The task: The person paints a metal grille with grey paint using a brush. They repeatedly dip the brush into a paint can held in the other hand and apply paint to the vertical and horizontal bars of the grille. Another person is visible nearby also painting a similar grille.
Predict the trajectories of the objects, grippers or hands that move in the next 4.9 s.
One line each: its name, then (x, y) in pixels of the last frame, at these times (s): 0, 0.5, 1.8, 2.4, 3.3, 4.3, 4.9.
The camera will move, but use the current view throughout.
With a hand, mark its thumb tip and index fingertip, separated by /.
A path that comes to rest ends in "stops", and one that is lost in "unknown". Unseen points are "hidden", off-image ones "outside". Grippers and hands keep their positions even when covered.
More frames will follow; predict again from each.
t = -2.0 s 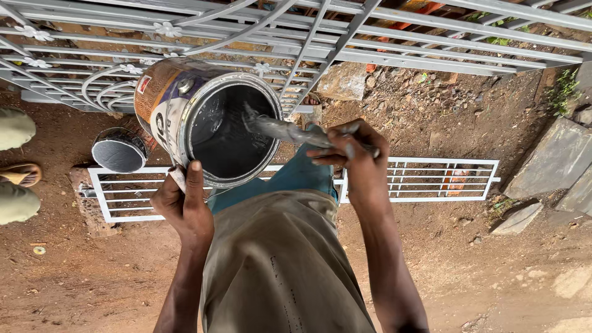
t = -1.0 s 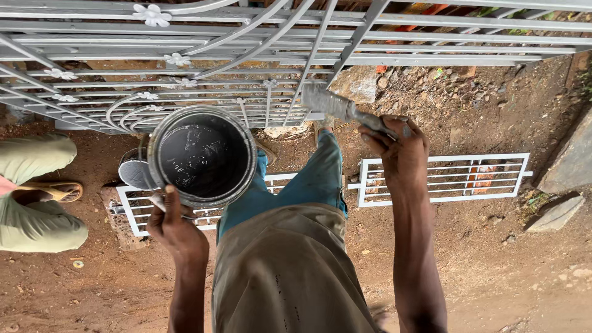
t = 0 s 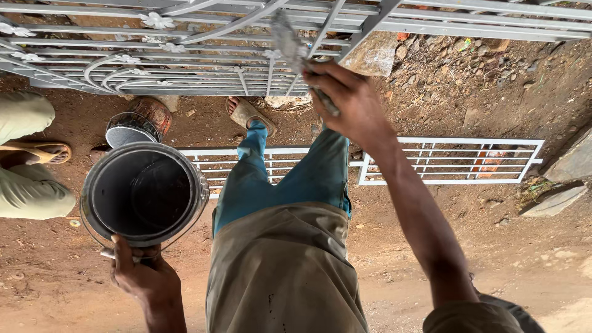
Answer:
paint can with orange, purple and white label: (145, 193) (157, 185) (145, 193) (146, 203) (166, 202) (166, 186) (175, 188)
paintbrush coated in grey paint: (304, 67) (295, 51) (303, 45) (312, 48) (300, 68) (363, 69) (368, 56)
left hand: (111, 243)/(137, 247) (132, 236)/(141, 240) (112, 240)/(137, 252) (131, 249)/(146, 255) (140, 250)/(156, 262) (133, 233)/(152, 247) (152, 234)/(166, 244)
right hand: (312, 89)/(308, 79) (311, 75)/(308, 64) (310, 48)/(307, 48) (321, 46)/(318, 45) (324, 97)/(317, 95) (367, 87)/(365, 79) (382, 84)/(374, 82)

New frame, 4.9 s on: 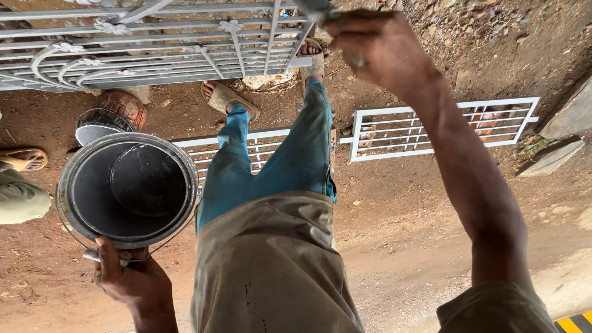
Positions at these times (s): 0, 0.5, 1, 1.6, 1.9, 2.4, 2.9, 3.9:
paint can with orange, purple and white label: (130, 189) (146, 184) (148, 187) (155, 194) (152, 187) (145, 182) (134, 196) (128, 194)
paintbrush coated in grey paint: (328, 17) (327, 8) (360, 43) (330, 48) (336, 33) (318, 36) (307, 53) (323, 31)
left hand: (108, 242)/(126, 250) (126, 240)/(136, 241) (133, 242)/(139, 244) (152, 239)/(137, 234) (147, 233)/(146, 234) (142, 234)/(149, 242) (116, 250)/(127, 258) (116, 246)/(133, 251)
right hand: (348, 50)/(338, 48) (349, 48)/(337, 49) (369, 65)/(364, 64) (330, 50)/(328, 43) (340, 34)/(342, 28) (320, 55)/(325, 51) (307, 62)/(313, 65) (353, 36)/(352, 39)

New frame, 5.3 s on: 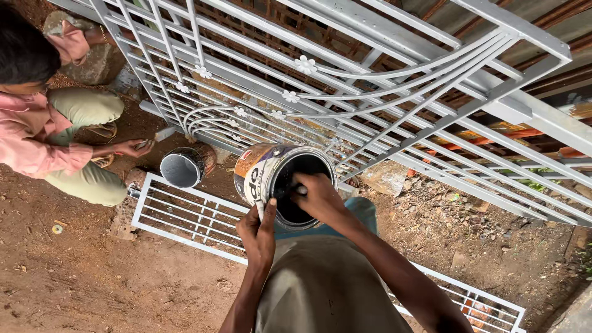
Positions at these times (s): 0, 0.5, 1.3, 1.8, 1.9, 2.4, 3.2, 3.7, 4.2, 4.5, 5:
paint can with orange, purple and white label: (285, 182) (269, 184) (273, 181) (273, 178) (269, 177) (246, 196) (234, 207) (226, 208) (229, 194) (224, 193) (226, 182)
paintbrush coated in grey paint: (296, 187) (348, 184) (359, 178) (391, 184) (385, 190) (369, 156) (337, 134) (351, 148) (354, 137) (367, 145) (374, 142)
left hand: (272, 201)/(272, 222) (261, 199)/(264, 216) (255, 198)/(262, 211) (247, 194)/(250, 208) (241, 194)/(244, 207) (216, 213)/(222, 228) (206, 228)/(214, 240) (197, 232)/(203, 244) (207, 221)/(213, 229) (203, 218)/(205, 233) (201, 205)/(200, 205)
right hand: (290, 192)/(293, 184) (370, 178)/(367, 174) (387, 174)/(383, 173) (415, 199)/(411, 194) (407, 204)/(403, 198) (379, 161)/(375, 159) (352, 137)/(349, 134) (356, 144)/(354, 142) (363, 145)/(358, 147) (374, 150)/(369, 153) (379, 145)/(375, 147)

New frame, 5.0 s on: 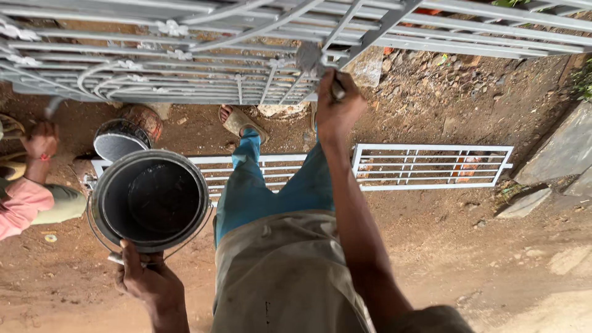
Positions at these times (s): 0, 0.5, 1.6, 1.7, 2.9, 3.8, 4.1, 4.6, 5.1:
paint can with orange, purple and white label: (151, 200) (156, 216) (163, 209) (164, 205) (167, 211) (168, 204) (172, 199) (177, 185) (165, 175)
paintbrush coated in grey paint: (323, 69) (317, 76) (332, 71) (326, 72) (302, 70) (269, 94) (215, 137) (204, 189) (235, 172)
left hand: (129, 248)/(131, 243) (138, 259)/(152, 261) (141, 251)/(157, 261) (147, 248)/(162, 254) (155, 254)/(155, 248) (145, 246)/(162, 261) (152, 241)/(168, 256) (174, 223)/(186, 245) (163, 219)/(181, 233)
right hand: (331, 73)/(326, 75) (316, 84)/(315, 77) (347, 68)/(343, 69) (334, 66)/(330, 69) (305, 62)/(303, 67) (279, 90)/(278, 88) (237, 143)/(234, 137) (196, 194)/(191, 182) (247, 165)/(247, 168)

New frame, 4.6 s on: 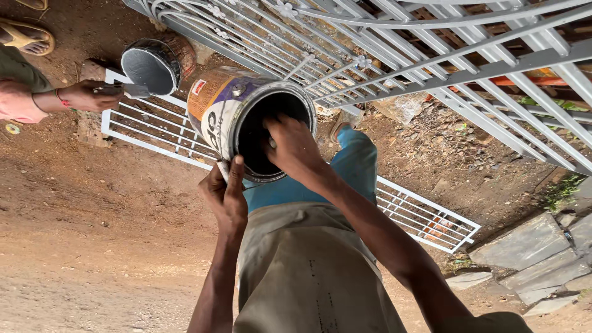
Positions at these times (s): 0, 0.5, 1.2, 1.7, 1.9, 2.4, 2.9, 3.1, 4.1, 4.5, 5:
paint can with orange, purple and white label: (253, 123) (250, 107) (259, 121) (262, 123) (266, 123) (242, 129) (225, 158) (221, 158) (203, 141) (199, 143) (206, 105)
paintbrush coated in grey paint: (271, 139) (334, 134) (353, 141) (371, 133) (376, 133) (383, 102) (341, 70) (348, 72) (328, 69) (298, 50) (301, 60)
left hand: (236, 158)/(235, 185) (230, 149)/(237, 171) (246, 156)/(249, 176) (250, 156)/(249, 181) (256, 155)/(253, 180) (232, 161)/(238, 178) (209, 187)/(218, 200) (206, 187)/(216, 199) (189, 182)/(203, 195) (187, 185)/(202, 196) (203, 139)/(214, 146)
right hand: (261, 140)/(262, 126) (353, 131)/(346, 135) (388, 144)/(380, 148) (402, 134)/(393, 135) (413, 136)/(404, 135) (395, 112)/(395, 105) (348, 86)/(345, 75) (351, 84)/(347, 74) (336, 89)/(334, 83) (310, 74)/(306, 64) (307, 83)/(301, 73)

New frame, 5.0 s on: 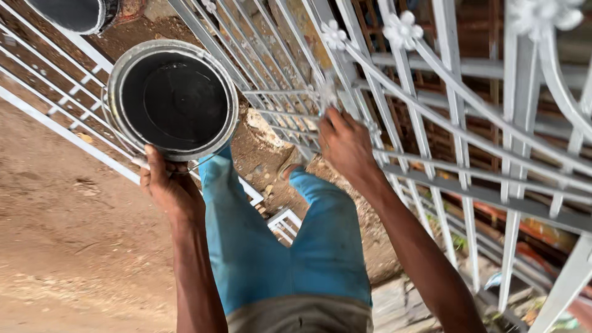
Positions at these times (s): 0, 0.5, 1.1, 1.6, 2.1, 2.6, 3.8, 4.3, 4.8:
paint can with orange, purple and white label: (172, 100) (149, 90) (180, 87) (161, 85) (154, 96) (150, 98) (171, 99) (181, 103) (235, 140)
paintbrush coated in grey paint: (328, 104) (324, 105) (293, 70) (284, 55) (277, 44) (289, 69) (313, 103) (335, 134) (330, 141)
left hand: (145, 149)/(160, 165) (143, 118)/(161, 127) (159, 116)/(165, 115) (146, 113)/(155, 111) (143, 128)/(152, 128) (139, 132)/(154, 141) (148, 121)/(167, 131) (155, 123)/(171, 137) (204, 157)/(218, 165)
right hand: (323, 132)/(322, 119) (328, 121)/(328, 111) (298, 88)/(293, 77) (300, 91)/(290, 77) (285, 66)/(277, 55) (301, 97)/(296, 90) (326, 139)/(321, 132) (341, 155)/(335, 149) (354, 156)/(345, 154)

